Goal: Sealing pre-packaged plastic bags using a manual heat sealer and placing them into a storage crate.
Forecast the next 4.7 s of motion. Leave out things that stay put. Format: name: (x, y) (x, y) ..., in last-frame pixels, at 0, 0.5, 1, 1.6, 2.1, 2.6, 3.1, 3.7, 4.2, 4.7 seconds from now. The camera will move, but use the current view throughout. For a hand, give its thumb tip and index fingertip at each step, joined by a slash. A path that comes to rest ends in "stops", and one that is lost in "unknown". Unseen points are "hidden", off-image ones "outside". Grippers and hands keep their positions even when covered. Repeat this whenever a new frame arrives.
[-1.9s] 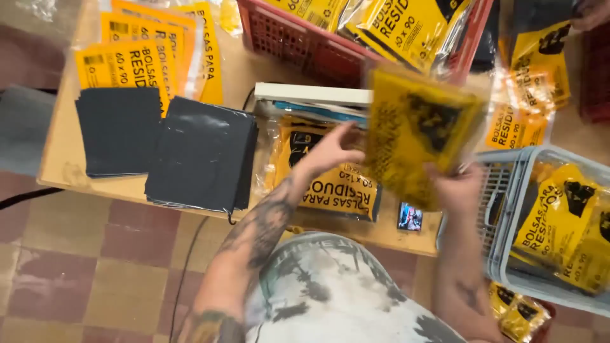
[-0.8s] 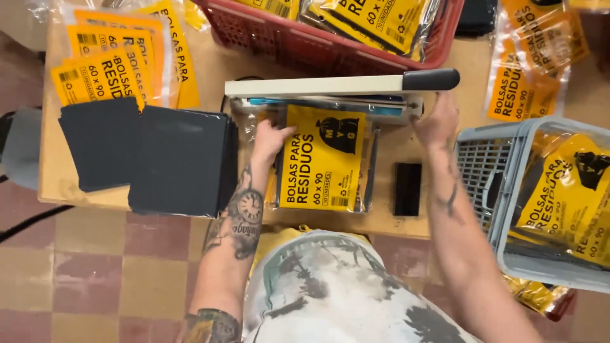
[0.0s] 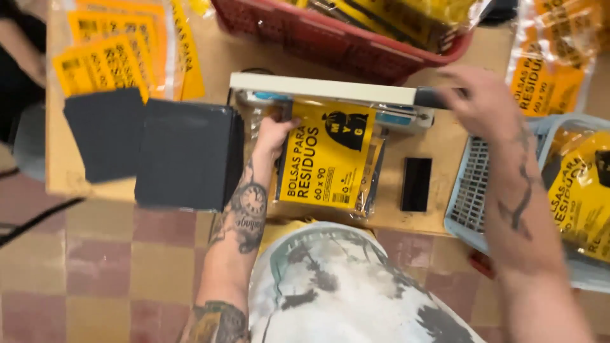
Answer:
yellow 60x90 garbage bag packet: (324, 154) (328, 154) (330, 153) (333, 156) (331, 153) (326, 149) (409, 219) (570, 213) stops
white heat sealer arm with black handle: (351, 91) (329, 93) (329, 94) (341, 96) (334, 92) (346, 84) (343, 89) stops
left hand: (301, 120)/(295, 115) (306, 119)/(287, 115) (310, 137)/(302, 133) (301, 134)/(290, 123) (315, 135)/(301, 128) (318, 137)/(309, 126) (362, 212)/(371, 209) (326, 206)/(327, 206) (252, 214)/(252, 211) (221, 99)/(249, 74)
right hand: (439, 87)/(439, 69) (388, 102)/(399, 104) (391, 108)/(399, 100) (401, 105)/(410, 101) (394, 104)/(408, 102) (457, 96)/(466, 79) (446, 236)/(457, 220) (487, 103)/(500, 87) (336, 8)/(383, 4) (364, 38)/(370, 16)

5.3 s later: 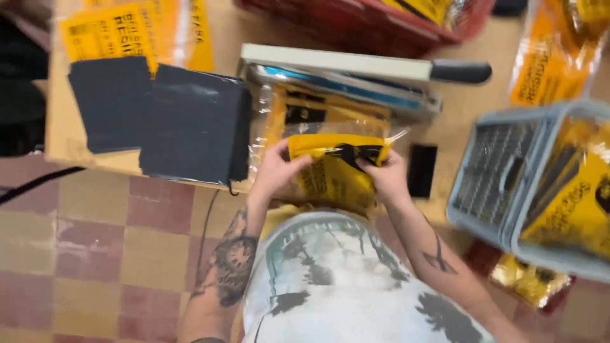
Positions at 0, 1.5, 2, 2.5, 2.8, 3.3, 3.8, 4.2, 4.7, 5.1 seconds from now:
yellow 60x90 garbage bag packet: (335, 167) (332, 132) (333, 135) (334, 136) (338, 137) (593, 241) (579, 206) stops
yellow 60x90 garbage bag packet: hidden hidden hidden hidden outside outside outside outside outside (305, 170)
white heat sealer arm with black handle: (367, 65) (337, 75) (338, 74) (340, 75) (362, 69) stops
left hand: (314, 160)/(305, 140) (306, 104)/(307, 104) (304, 99)/(305, 105) (325, 111)/(308, 110) (326, 116)/(326, 107) (376, 148)/(392, 136) (322, 168)/(325, 167) (253, 183)/(257, 183) (244, 108)/(270, 95) (250, 132)/(297, 126)
right hand: (356, 160)/(366, 149) (399, 84)/(409, 93) (397, 87)/(407, 88) (401, 87)/(410, 85) (498, 105)/(499, 98) outside (563, 103)/(578, 96) outside (391, 35)/(395, 1) (327, 152)/(338, 135)

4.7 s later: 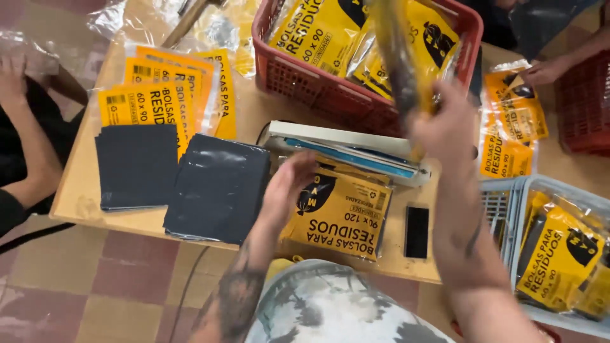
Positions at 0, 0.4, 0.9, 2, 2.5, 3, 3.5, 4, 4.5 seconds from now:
yellow 60x90 garbage bag packet: (398, 67) (327, 223) (342, 199) (344, 196) (344, 196) (345, 194) (364, 225) outside (562, 262)
white heat sealer arm with black handle: (367, 141) (367, 141) (367, 141) (348, 142) (346, 144) (354, 138) (386, 147) stops
left hand: (289, 164)/(309, 154) (280, 185)/(318, 182) (317, 156)/(319, 161) (328, 163)/(318, 162) (325, 166)/(324, 165) (332, 163)/(311, 156) (358, 221)/(360, 204) (403, 224)/(410, 223) (346, 231)/(344, 230)
right hand: (414, 116)/(418, 93) (348, 206)/(356, 191) (388, 173)/(383, 180) (405, 156)/(405, 158) (405, 157)/(406, 157) (412, 151)/(417, 154) (405, 241)/(415, 215) outside (481, 133)/(481, 123)

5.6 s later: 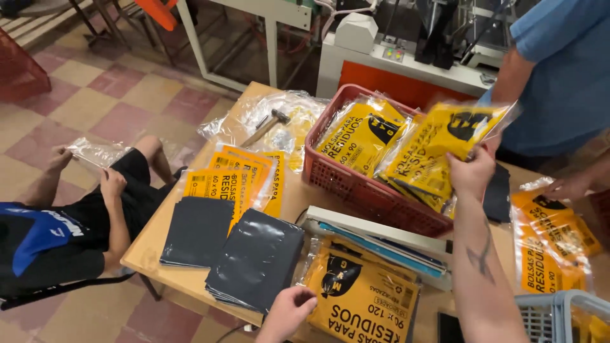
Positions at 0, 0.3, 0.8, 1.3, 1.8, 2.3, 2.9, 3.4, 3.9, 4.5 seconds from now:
yellow 60x90 garbage bag packet: (448, 143) (381, 220) (361, 307) (366, 286) (362, 283) (367, 278) (365, 282) (397, 308) outside outside
white heat sealer arm with black handle: (396, 233) (396, 233) (396, 233) (396, 233) (367, 234) (370, 235) (369, 236) (398, 227) stops
left hand: (316, 298)/(319, 300) (358, 242)/(337, 204) (343, 253)/(337, 256) (352, 258)/(344, 258) (349, 255)/(339, 257) (347, 254)/(343, 254) (353, 253)/(334, 249) (386, 299)/(386, 285) (401, 293)/(407, 293) (345, 324)/(343, 322)
right hand: (448, 152)/(460, 147) (410, 239)/(422, 223) (401, 272)/(401, 274) (491, 248)/(489, 247) (431, 257)/(441, 267) (435, 252)/(436, 259) (432, 252)/(434, 261) (448, 322)/(462, 295) outside (504, 270)/(509, 264)

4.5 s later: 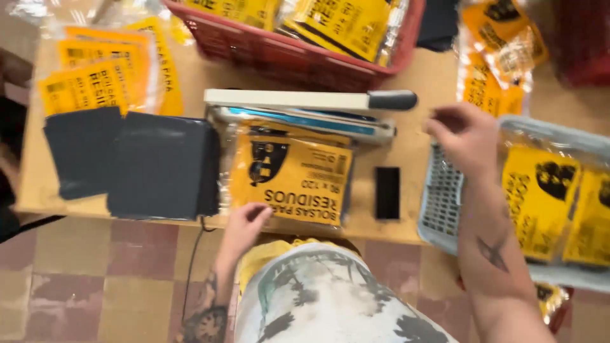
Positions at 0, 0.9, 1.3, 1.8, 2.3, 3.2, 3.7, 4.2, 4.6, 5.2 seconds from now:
yellow 60x90 garbage bag packet: (348, 21) outside (299, 163) (306, 161) (305, 163) (304, 156) (307, 148) (359, 148) (505, 213) (528, 199)
white heat sealer arm with black handle: (313, 99) (313, 99) (313, 99) (313, 99) (302, 101) (298, 103) (297, 100) (305, 95) stops
left hand: (270, 210)/(272, 208) (201, 179)/(198, 170) (260, 152)/(259, 147) (290, 138)/(278, 134) (281, 130)/(272, 129) (277, 127)/(275, 128) (286, 124)/(270, 121) (330, 173)/(337, 159) (268, 189)/(286, 169) (279, 218)/(280, 214)
right hand: (424, 122)/(430, 113) outside (324, 171)/(327, 162) (361, 131)/(358, 134) (365, 109)/(376, 113) (357, 101)/(370, 118) (363, 96)/(371, 108) (373, 167)/(365, 159) (579, 258)/outside (440, 117)/(447, 111)

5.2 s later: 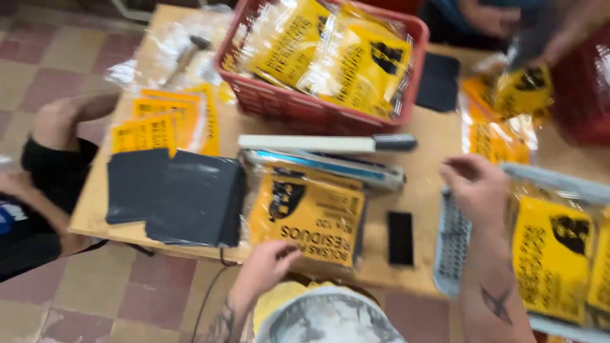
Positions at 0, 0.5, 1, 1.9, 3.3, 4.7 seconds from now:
yellow 60x90 garbage bag packet: (367, 67) (368, 61) (368, 59) (310, 232) (316, 205) (319, 201)
white heat sealer arm with black handle: (327, 144) (327, 144) (327, 144) (327, 144) (318, 161) (329, 138)
left hand: (299, 252)/(300, 249) (221, 291)/(221, 289) (218, 257)/(221, 255) (293, 213)/(292, 200) (298, 176)/(291, 179) (300, 179)/(298, 173)
right hand: (445, 164)/(451, 159) (370, 88)/(388, 88) (387, 81)/(395, 78) (337, 236)/(344, 226) (374, 166)/(384, 166) (403, 153)/(405, 145)

